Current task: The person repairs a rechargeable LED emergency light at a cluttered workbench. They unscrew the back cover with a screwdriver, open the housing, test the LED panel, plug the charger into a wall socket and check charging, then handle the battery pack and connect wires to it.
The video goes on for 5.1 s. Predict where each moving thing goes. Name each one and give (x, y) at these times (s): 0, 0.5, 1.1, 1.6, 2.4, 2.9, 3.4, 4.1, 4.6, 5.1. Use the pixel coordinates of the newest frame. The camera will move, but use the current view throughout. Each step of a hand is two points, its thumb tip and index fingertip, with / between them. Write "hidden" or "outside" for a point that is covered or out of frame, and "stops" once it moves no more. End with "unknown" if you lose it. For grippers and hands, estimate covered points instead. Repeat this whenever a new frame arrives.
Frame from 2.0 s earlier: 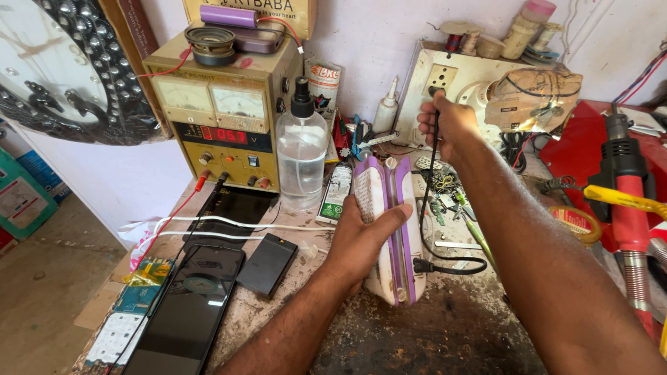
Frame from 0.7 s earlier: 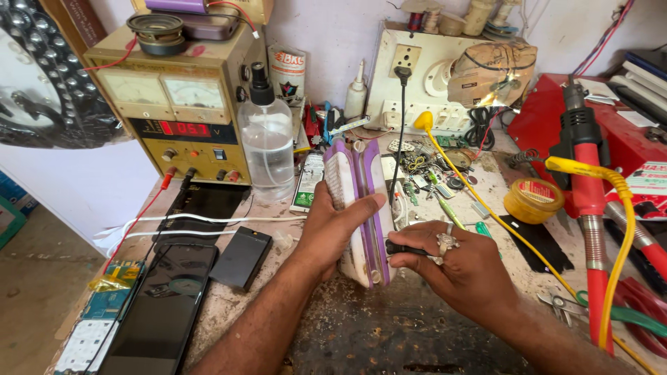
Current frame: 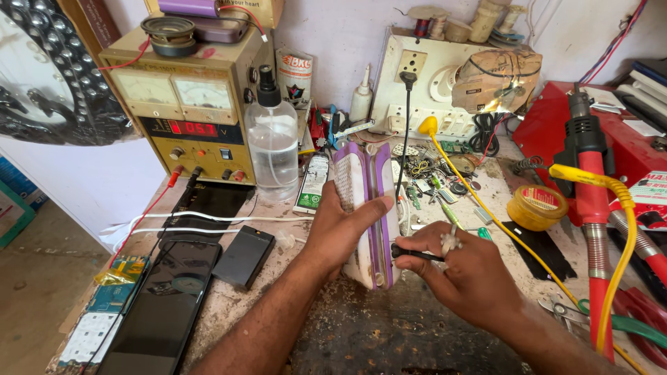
purple and white LED emergency light: (367, 215) (373, 215) (369, 215) (364, 197) (393, 183) (400, 184) (401, 184) (406, 188) (385, 176) (381, 171)
black power cord: (401, 175) (401, 174) (402, 179) (399, 137) stops
left hand: (385, 199)/(356, 181) (392, 202)/(358, 184) (384, 202)/(359, 184) (363, 182)/(343, 177) (377, 189)/(360, 173) (387, 194)/(334, 157) (389, 196)/(335, 166) (397, 198)/(341, 171) (366, 174)/(318, 169) (366, 174)/(312, 165)
right hand: (403, 264)/(402, 244) (411, 267)/(409, 244) (409, 264)/(407, 242) (393, 287)/(413, 223) (429, 242)/(445, 188) (450, 216)/(437, 201) (449, 213)/(436, 206) (449, 210)/(433, 211) (517, 156)/(477, 180) (421, 76)/(406, 100)

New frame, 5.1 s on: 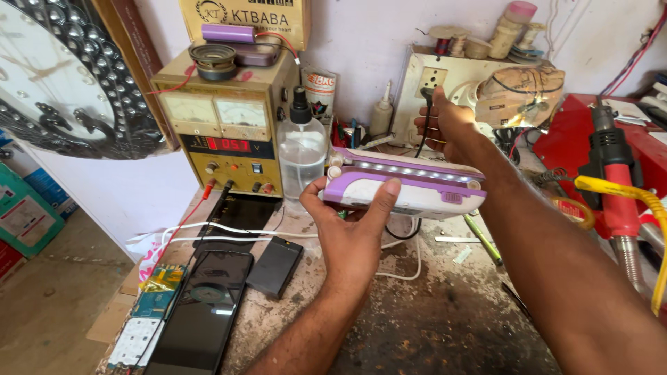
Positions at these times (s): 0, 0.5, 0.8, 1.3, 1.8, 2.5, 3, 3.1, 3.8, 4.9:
purple and white LED emergency light: (404, 183) (404, 181) (405, 181) (407, 180) (404, 177) (405, 183) (419, 198) stops
left hand: (391, 186)/(336, 178) (391, 187)/(334, 175) (392, 187)/(334, 175) (391, 188)/(331, 176) (388, 185)/(331, 175) (389, 191)/(335, 178) (409, 208)/(353, 184) (410, 208)/(352, 185) (405, 206)/(352, 188) (398, 203)/(342, 179)
right hand: (439, 90)/(424, 113) (430, 96)/(425, 111) (429, 92)/(423, 106) (428, 91)/(423, 109) (445, 103)/(443, 124) (491, 204)/(461, 191) (463, 211)/(442, 206) (462, 209)/(441, 208) (469, 208)/(442, 210) (473, 213)/(459, 192)

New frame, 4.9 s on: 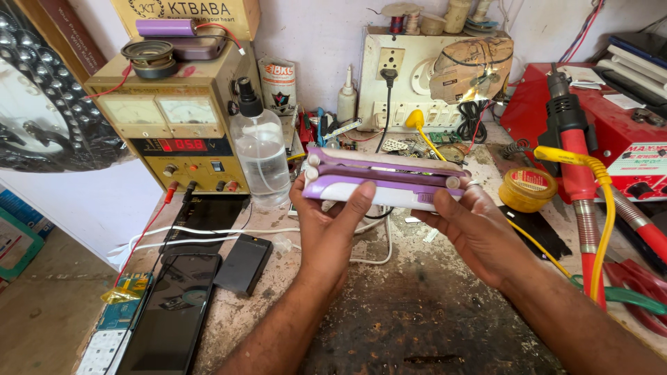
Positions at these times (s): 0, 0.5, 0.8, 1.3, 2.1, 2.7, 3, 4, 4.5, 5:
purple and white LED emergency light: (384, 180) (359, 193) (352, 189) (352, 200) (350, 200) (338, 196) (326, 190) (340, 203) (335, 205) (331, 200)
black power cord: (382, 138) (382, 138) (382, 138) (393, 179) (395, 178) (394, 212) (385, 195) stops
left hand: (366, 188)/(312, 170) (350, 185)/(338, 174) (332, 181)/(355, 170) (339, 190)/(353, 174) (333, 191)/(351, 178) (297, 182)/(346, 177) (277, 185)/(344, 177) (327, 191)/(356, 187) (342, 188)/(311, 185) (337, 188)/(319, 181)
right hand: (440, 191)/(429, 171) (388, 270)/(428, 187) (431, 235)/(442, 200) (416, 255)/(414, 231) (406, 249)/(405, 231) (471, 196)/(450, 207) (408, 298)/(386, 248) (380, 283)/(389, 239) (414, 219)/(404, 210) (423, 213)/(414, 201)

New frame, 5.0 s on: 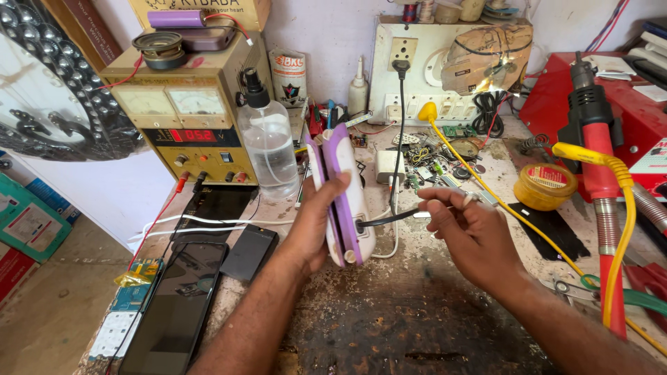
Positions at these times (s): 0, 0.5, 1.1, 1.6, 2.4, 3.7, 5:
purple and white LED emergency light: (340, 194) (363, 201) (377, 204) (358, 189) (351, 183) (360, 195) (335, 163)
black power cord: (394, 193) (396, 187) (405, 180) (399, 196) (399, 196) (396, 193) (389, 186)
left hand: (345, 182)/(329, 174) (370, 190)/(334, 174) (392, 199)/(348, 167) (366, 180)/(332, 155) (359, 176)/(326, 139) (371, 189)/(337, 163) (339, 166)/(312, 129)
right hand: (433, 208)/(425, 197) (414, 244)/(409, 214) (407, 256)/(401, 234) (442, 241)/(456, 222) (397, 277)/(394, 252) (427, 228)/(426, 212) (381, 251)/(401, 241)

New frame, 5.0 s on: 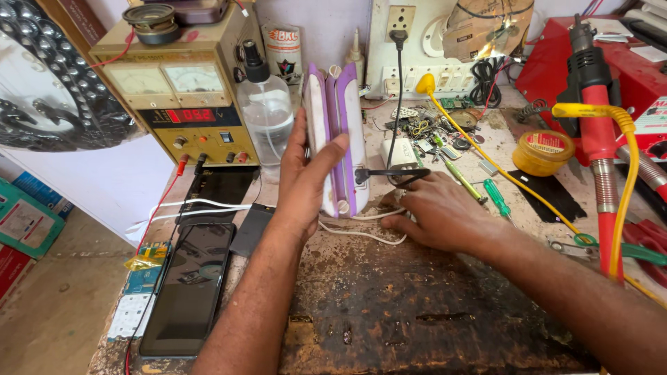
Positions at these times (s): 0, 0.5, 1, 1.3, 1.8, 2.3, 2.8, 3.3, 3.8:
purple and white LED emergency light: (336, 140) (312, 127) (328, 137) (320, 133) (308, 127) (333, 144) (350, 146) (354, 142) (358, 133)
black power cord: (389, 161) (377, 144) (422, 153) (445, 136) (390, 207) (424, 201) (454, 207) (492, 225) (502, 188)
left hand: (341, 142)/(310, 106) (276, 124)/(315, 111) (319, 128)/(313, 103) (307, 125)/(312, 103) (276, 134)/(311, 119) (326, 135)/(314, 112) (371, 146)/(311, 118) (380, 155)/(341, 119) (367, 114)/(341, 98)
right hand: (384, 225)/(403, 215) (357, 187)/(362, 156) (376, 138)/(394, 132) (405, 94)/(434, 104) (389, 78)/(380, 85) (368, 164)/(377, 145) (416, 105)/(421, 112) (465, 113)/(480, 110) (444, 65)/(430, 62)

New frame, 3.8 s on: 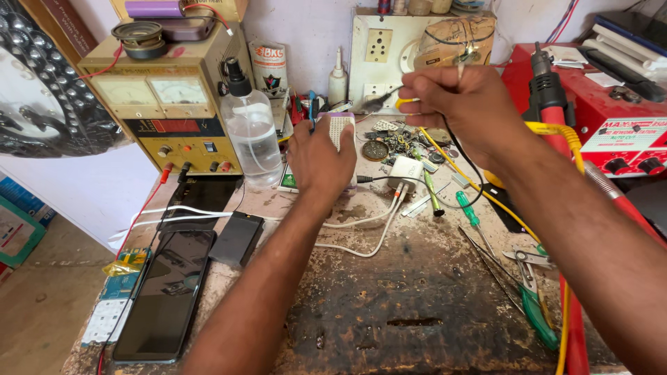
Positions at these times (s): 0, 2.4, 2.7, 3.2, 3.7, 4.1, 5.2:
black power cord: (474, 200) (426, 120) (382, 97) (391, 120) (390, 141) (384, 135) (388, 118)
left hand: (350, 128)/(325, 112) (419, 115)/(424, 107) (361, 103)/(358, 96) (364, 151)/(361, 144) (348, 164)/(340, 145) (337, 158)/(334, 143) (343, 167)/(337, 150)

